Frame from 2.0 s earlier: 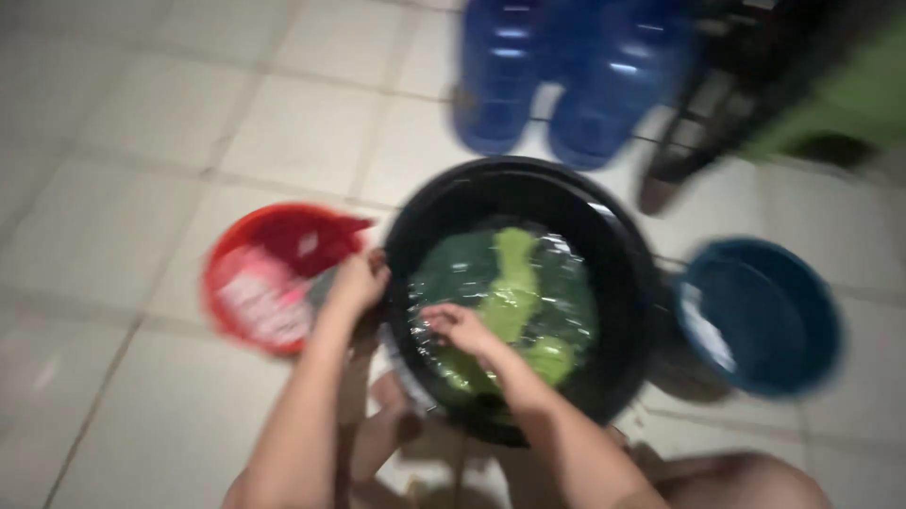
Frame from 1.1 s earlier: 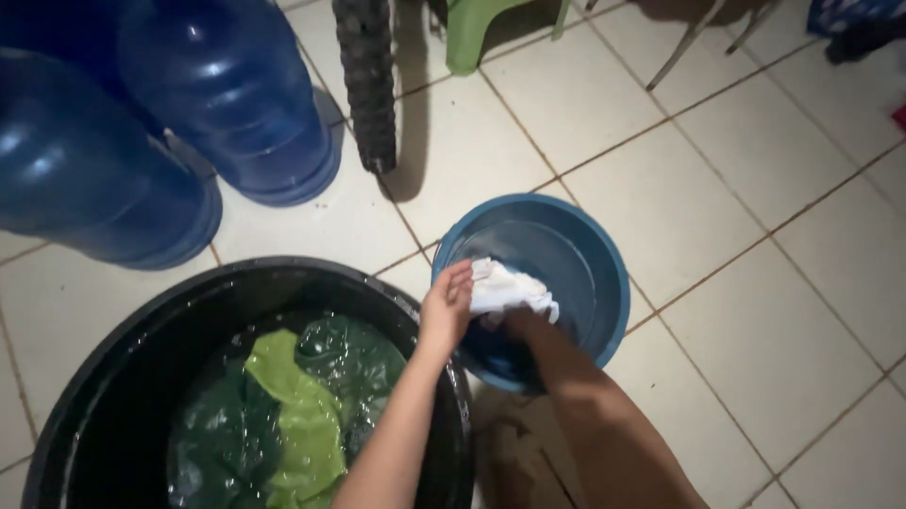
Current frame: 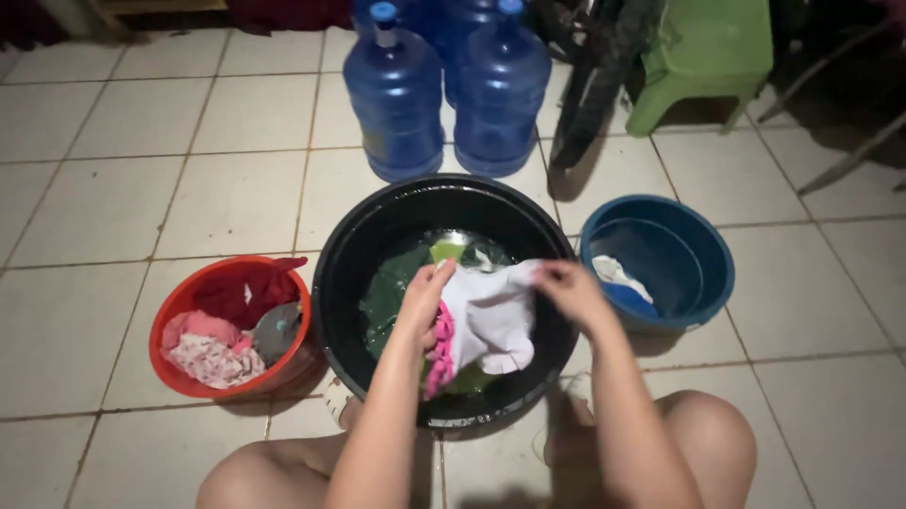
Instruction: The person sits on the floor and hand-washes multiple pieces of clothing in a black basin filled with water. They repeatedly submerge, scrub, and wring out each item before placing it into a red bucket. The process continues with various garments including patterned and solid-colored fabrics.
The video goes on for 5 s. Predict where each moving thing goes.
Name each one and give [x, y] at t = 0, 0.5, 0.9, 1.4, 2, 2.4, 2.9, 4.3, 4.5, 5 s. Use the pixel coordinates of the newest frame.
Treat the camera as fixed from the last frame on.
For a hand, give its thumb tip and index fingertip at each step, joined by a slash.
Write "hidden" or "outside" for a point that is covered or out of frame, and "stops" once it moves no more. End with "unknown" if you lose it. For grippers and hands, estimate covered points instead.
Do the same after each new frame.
watermelon-print garment with white lining: [481, 320] [463, 326] [499, 335] [491, 334] [474, 317] [494, 284] [450, 322] [452, 322] [448, 331] [455, 291]
left hand: [453, 264]/[458, 266] [448, 303]/[464, 310] [489, 323]/[478, 312] [459, 309]/[476, 318] [458, 294]/[478, 300] [433, 266]/[447, 280] [447, 355]/[443, 329] [446, 337]/[452, 321] [445, 332]/[440, 329] [421, 269]/[429, 271]
right hand: [533, 278]/[535, 271] [483, 294]/[478, 275] [504, 293]/[501, 279] [517, 314]/[496, 311] [499, 291]/[485, 295] [538, 265]/[557, 259] [442, 331]/[442, 302] [452, 333]/[455, 291] [446, 349]/[446, 314] [470, 299]/[472, 283]

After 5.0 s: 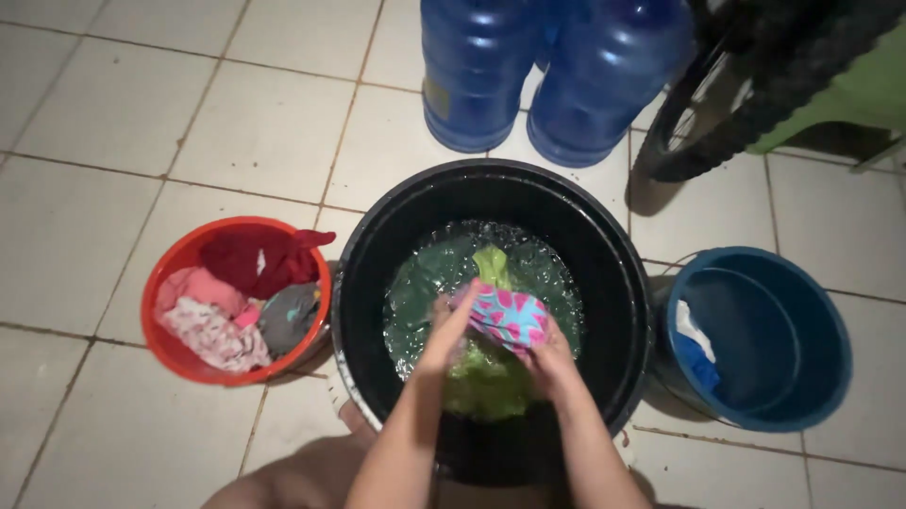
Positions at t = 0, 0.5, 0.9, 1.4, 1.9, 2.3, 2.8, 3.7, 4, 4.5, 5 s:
watermelon-print garment with white lining: [507, 317] [533, 338] [422, 310] [268, 312] [218, 329] stops
blue and white long-sleeved garment: [698, 363] [698, 363] [698, 363] [698, 363] [698, 363] [698, 363] [701, 374] [500, 347] [469, 350] [475, 365] [517, 338]
left hand: [474, 285]/[482, 286] [543, 317]/[535, 322] [406, 271]/[404, 268] [229, 273]/[203, 271] [567, 287]/[566, 276] [680, 321]/[685, 310] [660, 334]/[684, 315] [486, 337]/[488, 316] [412, 299]/[430, 302] [462, 327]/[446, 314] [525, 412]/[486, 336]
right hand: [520, 327]/[525, 304] [561, 323]/[544, 332] [435, 293]/[440, 280] [322, 314]/[319, 285] [555, 301]/[555, 284] [722, 364]/[718, 362] [694, 371]/[697, 362] [516, 355]/[518, 338] [535, 320]/[523, 325] [515, 349]/[514, 341] [578, 332]/[556, 304]

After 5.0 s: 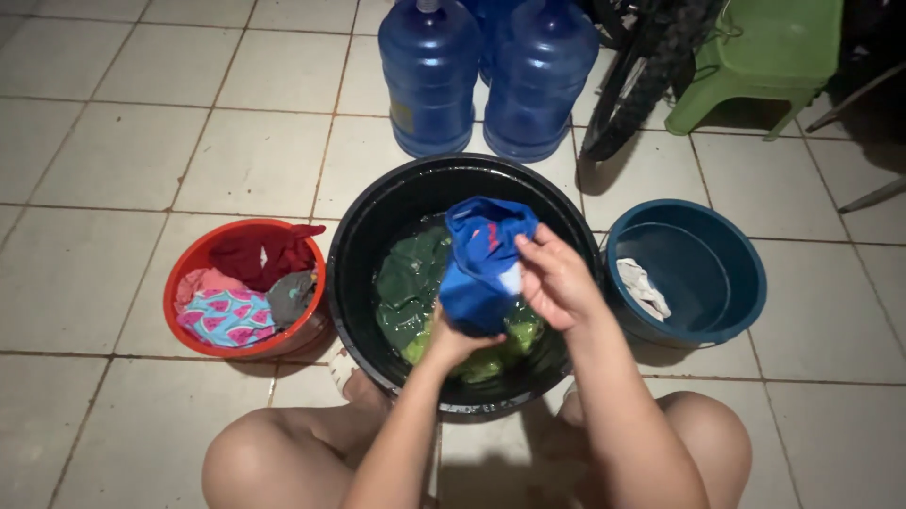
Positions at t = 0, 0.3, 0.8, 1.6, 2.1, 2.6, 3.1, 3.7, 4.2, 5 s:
blue and white long-sleeved garment: [484, 264] [505, 281] [496, 317] [492, 320] [511, 316] [479, 326] [488, 330] [487, 334] [487, 338] [499, 318]
left hand: [502, 339]/[464, 284] [487, 317]/[481, 304] [479, 319]/[480, 299] [486, 305]/[466, 287] [496, 332]/[484, 309] [437, 292]/[447, 292] [447, 285]/[463, 286] [462, 309]/[473, 315] [457, 306]/[473, 314] [488, 312]/[471, 271]
right hand: [521, 234]/[505, 219] [532, 260]/[543, 243] [509, 290]/[501, 293] [502, 304]/[500, 303] [533, 280]/[522, 269] [505, 329]/[517, 305] [512, 331]/[524, 310] [522, 305]/[512, 302] [526, 294]/[513, 296] [521, 289]/[519, 272]

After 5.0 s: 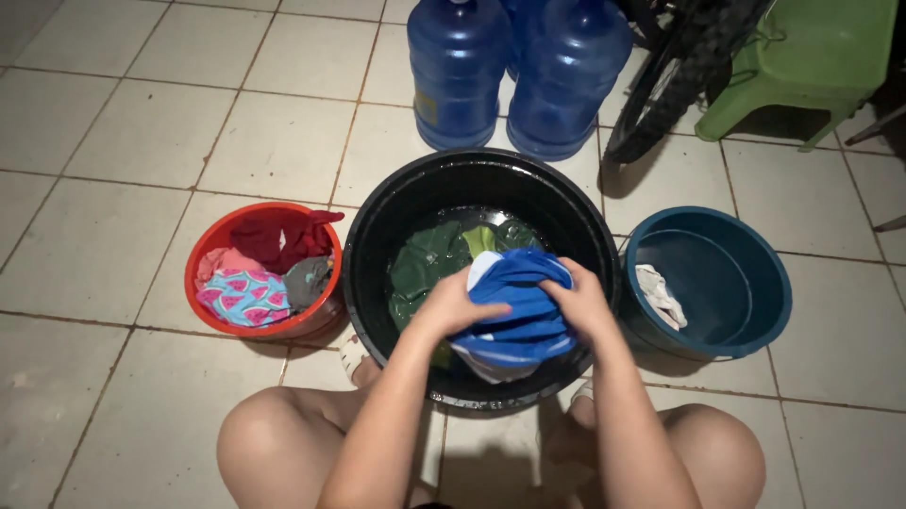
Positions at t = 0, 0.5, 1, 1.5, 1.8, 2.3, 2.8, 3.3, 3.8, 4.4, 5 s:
blue and white long-sleeved garment: [515, 311] [515, 310] [515, 301] [497, 310] [502, 313] [509, 322] [505, 331] [510, 322] [507, 323] [515, 315] [533, 289]
left hand: [505, 303]/[490, 262] [506, 306]/[490, 270] [441, 289]/[449, 267] [466, 302]/[459, 283] [480, 282]/[489, 276] [503, 298]/[505, 288] [502, 315]/[500, 294] [513, 310]/[514, 296] [500, 288]/[504, 289] [495, 291]/[497, 256] [472, 293]/[503, 337]
right hand: [539, 284]/[538, 266] [555, 285]/[550, 269] [565, 274]/[567, 257] [540, 276]/[529, 276] [531, 281]/[522, 272] [533, 285]/[524, 280] [527, 300]/[514, 296] [522, 291]/[512, 292] [523, 310]/[514, 295] [543, 271]/[513, 269] [565, 272]/[543, 259]

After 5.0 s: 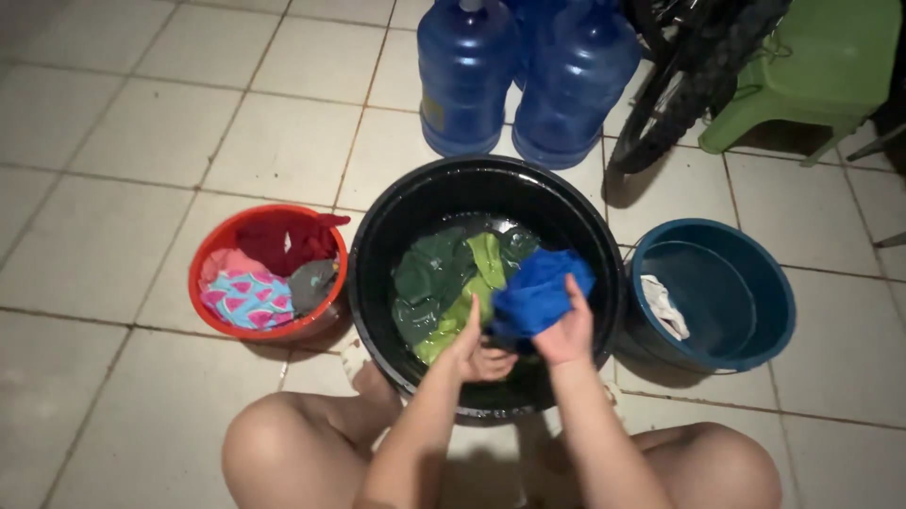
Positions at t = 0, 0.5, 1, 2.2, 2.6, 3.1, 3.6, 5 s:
blue and white long-sleeved garment: [538, 294] [485, 316] [511, 307] [503, 318] [506, 323] [502, 334] [504, 342] [524, 327]
left hand: [475, 297]/[504, 341] [468, 282]/[476, 288] [485, 279]/[479, 275] [478, 304]/[476, 288] [479, 309]/[485, 287] [484, 325]/[483, 312] [484, 313]/[491, 306] [517, 314]/[509, 300]
right hand: [570, 278]/[548, 265] [519, 303]/[533, 268] [529, 283]/[525, 289] [527, 309]/[521, 301] [541, 303]/[518, 302] [523, 320]/[508, 318] [521, 323]/[511, 317] [527, 322]/[521, 312]

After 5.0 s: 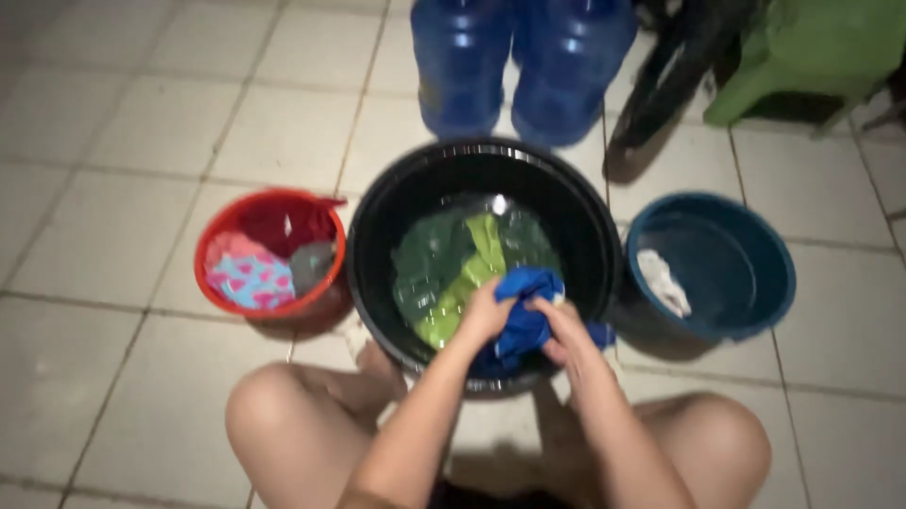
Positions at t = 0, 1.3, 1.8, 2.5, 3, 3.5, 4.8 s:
blue and white long-sleeved garment: [525, 311] [527, 286] [494, 271] [488, 272] [500, 175] [477, 286] [506, 221]
left hand: [518, 300]/[509, 286] [313, 208]/[318, 229] [462, 296]/[438, 248] [455, 268]/[464, 265] [474, 163]/[474, 152] [463, 306]/[466, 292] [513, 226]/[499, 194]
right hand: [528, 306]/[522, 297] [591, 262]/[605, 275] [503, 308]/[527, 268] [511, 285]/[513, 283] [532, 165]/[548, 143] [492, 297]/[486, 281] [539, 212]/[536, 214]

